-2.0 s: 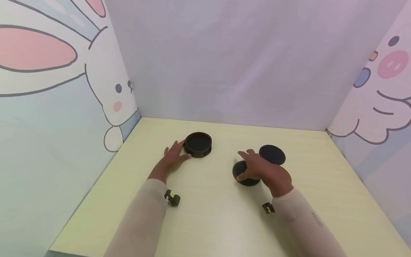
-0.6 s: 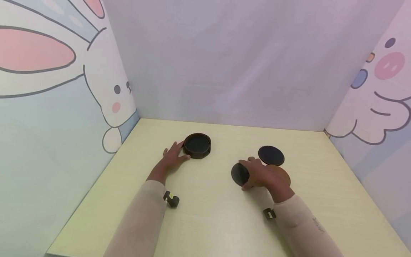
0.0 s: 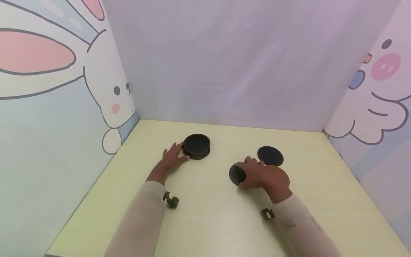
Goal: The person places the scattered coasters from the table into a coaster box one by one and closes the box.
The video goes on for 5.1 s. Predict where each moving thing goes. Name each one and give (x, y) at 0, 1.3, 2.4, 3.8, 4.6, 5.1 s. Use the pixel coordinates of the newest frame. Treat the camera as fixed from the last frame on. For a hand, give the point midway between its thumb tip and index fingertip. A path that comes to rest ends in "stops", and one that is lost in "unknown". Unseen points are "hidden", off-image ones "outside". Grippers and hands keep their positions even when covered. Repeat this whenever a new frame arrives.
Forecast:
black round coaster: (241, 174) (233, 162) (207, 140) (195, 144) stops
right hand: (239, 179) (231, 165) (204, 141) (193, 144) (200, 140) (220, 137)

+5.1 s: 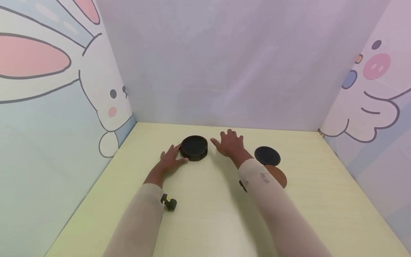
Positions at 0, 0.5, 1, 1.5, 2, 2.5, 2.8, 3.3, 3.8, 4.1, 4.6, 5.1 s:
black round coaster: (267, 156) (267, 156) (267, 156) (267, 156) (266, 156) (266, 156) (266, 156) (265, 155) (264, 152) (260, 148) (249, 144) (233, 144)
right hand: (217, 138) (237, 142) (254, 147) (260, 152) (261, 159) (262, 158) (263, 158) (263, 158) (263, 153) (258, 149) (247, 146) (230, 146)

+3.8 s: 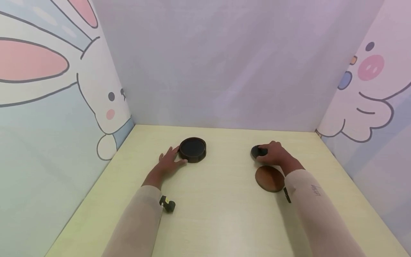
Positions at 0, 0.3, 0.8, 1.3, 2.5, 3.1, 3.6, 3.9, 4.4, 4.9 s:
black round coaster: (261, 153) (257, 149) (247, 145) (230, 145) (200, 143) (191, 146) stops
right hand: (261, 154) (256, 150) (245, 147) (228, 147) (198, 144) (189, 145) (189, 145) (188, 142) (198, 138) (216, 136)

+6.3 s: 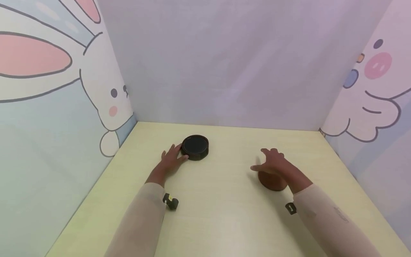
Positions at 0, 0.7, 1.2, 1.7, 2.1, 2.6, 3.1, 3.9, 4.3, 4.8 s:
brown round coaster: (273, 178) (273, 178) (274, 178) (276, 178) (275, 176) (270, 170) (260, 162) (230, 150) (217, 145) (204, 144)
right hand: (259, 160) (269, 176) (270, 177) (271, 178) (270, 177) (266, 168) (257, 159) (230, 148) (216, 145) (203, 145)

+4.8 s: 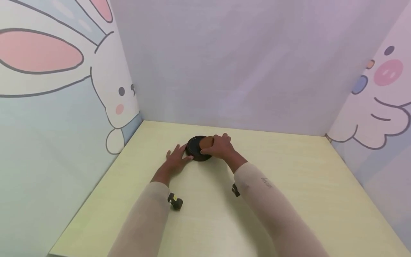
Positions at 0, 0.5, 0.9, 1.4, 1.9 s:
brown round coaster: (209, 145) (199, 145) stops
right hand: (208, 146) (196, 146) (196, 146) (198, 144) (212, 136)

